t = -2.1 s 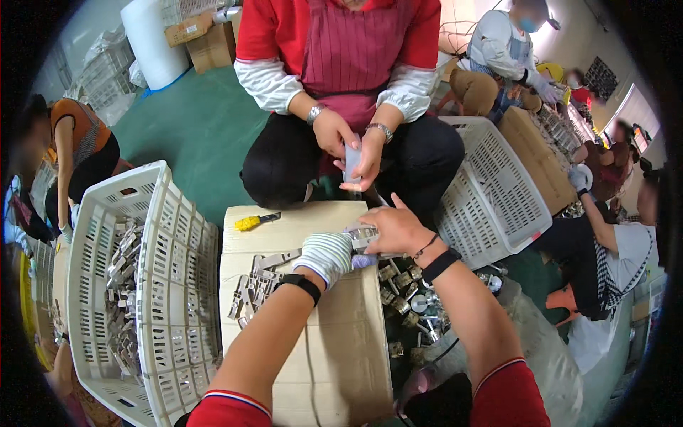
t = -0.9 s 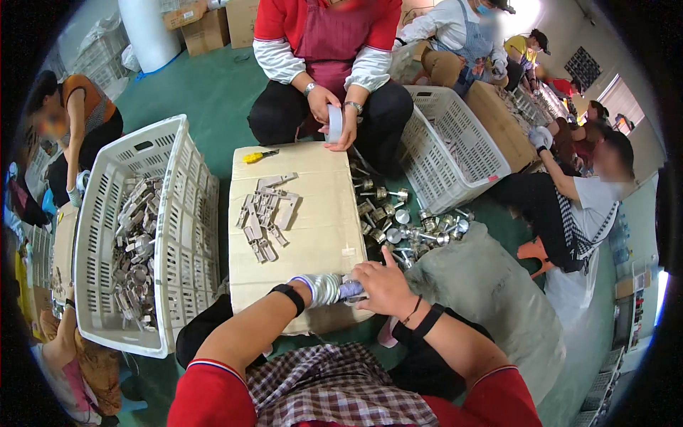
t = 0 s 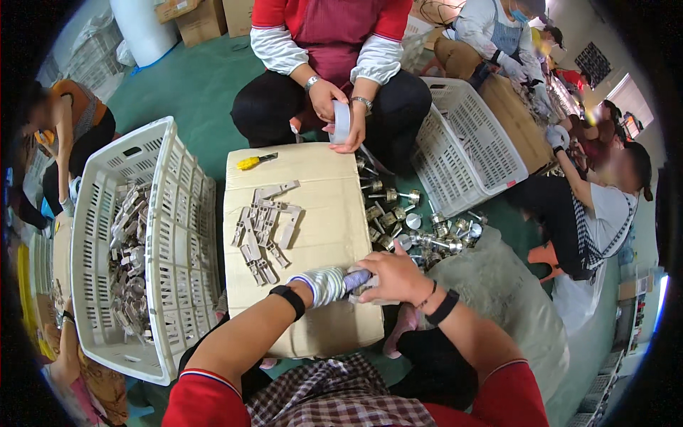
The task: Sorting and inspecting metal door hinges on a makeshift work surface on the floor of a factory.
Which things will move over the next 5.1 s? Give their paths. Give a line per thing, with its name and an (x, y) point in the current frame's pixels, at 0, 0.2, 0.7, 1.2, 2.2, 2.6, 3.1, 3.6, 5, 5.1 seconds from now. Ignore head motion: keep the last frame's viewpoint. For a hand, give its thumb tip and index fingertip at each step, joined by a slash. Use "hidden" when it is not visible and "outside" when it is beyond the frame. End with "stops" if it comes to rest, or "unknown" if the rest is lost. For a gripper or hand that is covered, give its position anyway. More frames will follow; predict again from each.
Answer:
metal spindle with hinges taped around it: (365, 284) (367, 276) (364, 264) (365, 244) (364, 210) (357, 198) (353, 184) (355, 168) (373, 306) (374, 303)
left hand: (364, 278)/(345, 288) (363, 281)/(350, 281) (365, 277)/(340, 272) (359, 249)/(349, 245) (361, 223)/(347, 212) (357, 204)/(349, 198) (352, 183)/(344, 182) (353, 177)/(340, 175) (368, 302)/(351, 302) (368, 303)/(351, 302)
right hand: (364, 301)/(361, 265) (361, 286)/(359, 260) (366, 283)/(364, 246) (363, 255)/(369, 234) (361, 214)/(359, 199) (361, 197)/(353, 177) (356, 196)/(352, 172) (351, 172)/(344, 153) (374, 317)/(372, 291) (374, 315)/(370, 288)

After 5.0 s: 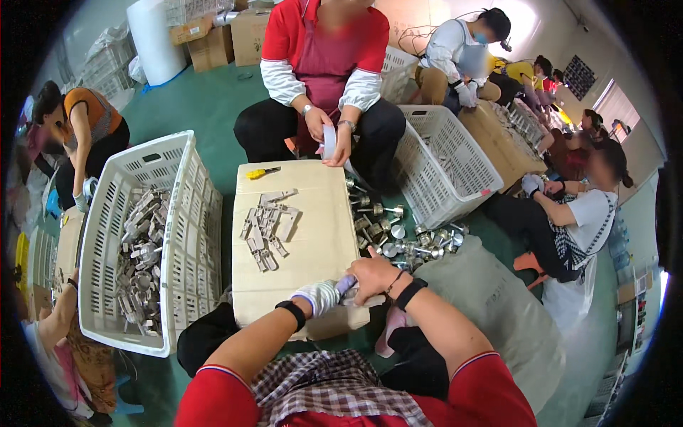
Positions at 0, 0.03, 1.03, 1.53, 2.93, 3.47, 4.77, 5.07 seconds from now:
metal spindle with hinges taped around it: (359, 294) (360, 291) (350, 267) (346, 257) (350, 220) (343, 212) (354, 222) (353, 226)
left hand: (353, 287)/(340, 293) (354, 289)/(339, 293) (354, 280)/(338, 273) (348, 265)/(333, 267) (342, 227)/(333, 221) (339, 211)/(339, 208) (341, 214)/(332, 226) (309, 197)/(344, 241)
right hand: (359, 303)/(357, 282) (359, 301)/(356, 280) (350, 274)/(345, 254) (349, 274)/(349, 242) (343, 222)/(345, 209) (347, 223)/(340, 193) (346, 220)/(342, 207) (407, 184)/(354, 196)

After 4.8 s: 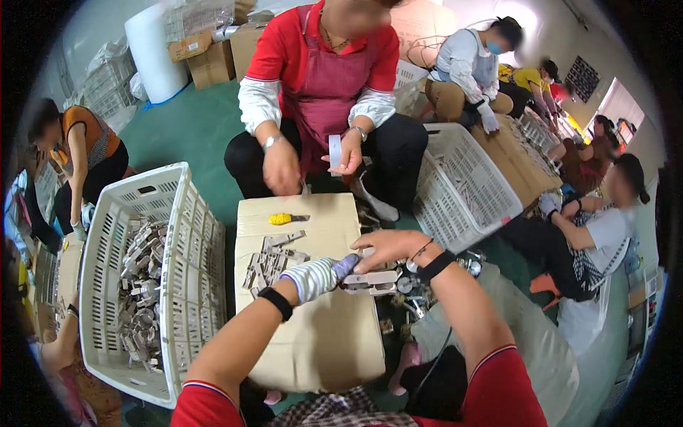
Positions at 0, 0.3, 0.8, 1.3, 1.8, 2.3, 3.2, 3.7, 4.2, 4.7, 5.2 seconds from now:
metal spindle with hinges taped around it: (368, 271) (371, 300) (320, 334) (310, 312) (301, 331) (302, 334) (327, 326) (333, 320) (344, 318) (358, 313) (360, 310)
left hand: (355, 266)/(344, 275) (318, 280)/(360, 313) (261, 328)/(333, 365) (309, 329)/(315, 357) (310, 353)/(303, 379) (309, 357)/(301, 383) (303, 331)/(340, 343) (288, 334)/(325, 293) (294, 327)/(352, 315) (367, 351)/(366, 345) (369, 348)/(368, 326)
right hand: (360, 272)/(355, 252) (436, 249)/(371, 256) (375, 345)/(364, 331) (372, 313)/(367, 315) (335, 319)/(333, 323) (342, 335)/(336, 333) (345, 362)/(335, 307) (338, 355)/(364, 304) (351, 356)/(349, 291) (379, 337)/(364, 280) (370, 335)/(375, 285)

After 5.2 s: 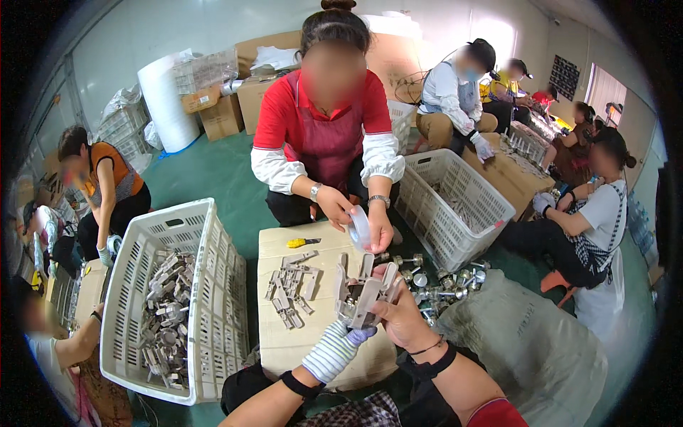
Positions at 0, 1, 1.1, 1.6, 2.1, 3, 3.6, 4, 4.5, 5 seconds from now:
metal spindle with hinges taped around it: (363, 294) (346, 283) (345, 281) (349, 292) (350, 293) hidden hidden hidden hidden hidden
strip of clear tape: hidden hidden hidden hidden hidden hidden hidden hidden (366, 255) (364, 269)
left hand: (374, 328)/(373, 313) (348, 310)/(361, 314) (343, 311)/(358, 315) (352, 314)/(360, 327) (358, 312)/(364, 327) (188, 288)/(228, 271) (327, 268)/(342, 281) (343, 249)/(365, 270) (371, 255)/(376, 267) (371, 289)/(374, 295)
right hand: (370, 306)/(373, 272) (386, 276)/(369, 267) (379, 279)/(367, 271) (366, 286)/(361, 291) (368, 286)/(364, 292) (379, 277)/(370, 269) (417, 266)/(405, 267) (433, 272)/(422, 272) stops

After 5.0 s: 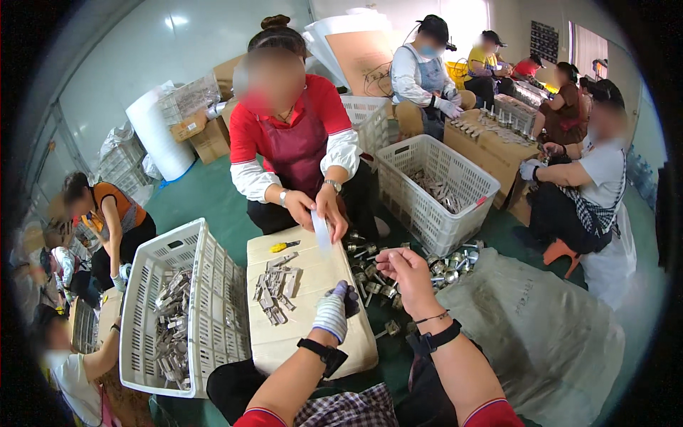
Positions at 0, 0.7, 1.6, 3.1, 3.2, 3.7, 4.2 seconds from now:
metal hinge: hidden hidden hidden (257, 298) (252, 292) (320, 290) (307, 286)
strip of clear tape: (334, 264) (348, 292) (354, 278) (354, 282) (352, 278) (348, 272) (348, 278)
left hand: (343, 282)/(348, 287) (369, 358)/(373, 358) (381, 359)/(384, 357) (383, 362)/(395, 361) stops
right hand: (393, 255)/(382, 256) (406, 264)/(396, 267) (282, 313)/(278, 281) (265, 303)/(267, 295) (262, 301)/(263, 291) (320, 303)/(328, 295) (309, 297)/(317, 291)

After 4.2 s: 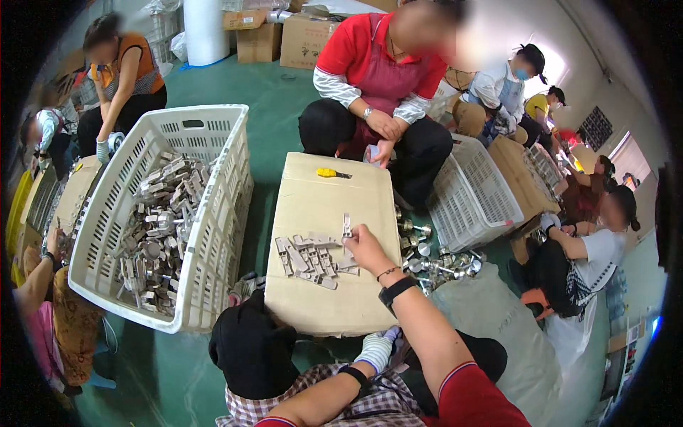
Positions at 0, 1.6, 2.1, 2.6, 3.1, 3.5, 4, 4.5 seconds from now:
metal hinge: (347, 226) (402, 306) (399, 306) (396, 307) (401, 306) (404, 304) (410, 302) (410, 302)
metal hinge: (349, 258) (349, 258) (349, 258) (349, 258) (349, 258) (349, 258) (345, 276) (404, 287)
strip of clear tape: (391, 235) (391, 250) (390, 250) (390, 251) (391, 245) (388, 243) (388, 250) (392, 248)
right hand: (347, 239)/(355, 236) (404, 304)/(404, 302) (403, 304)/(403, 303) (402, 305)/(402, 304) (409, 299)/(411, 293) (352, 277)/(352, 258) (349, 280)/(345, 268) (417, 287)/(417, 282)

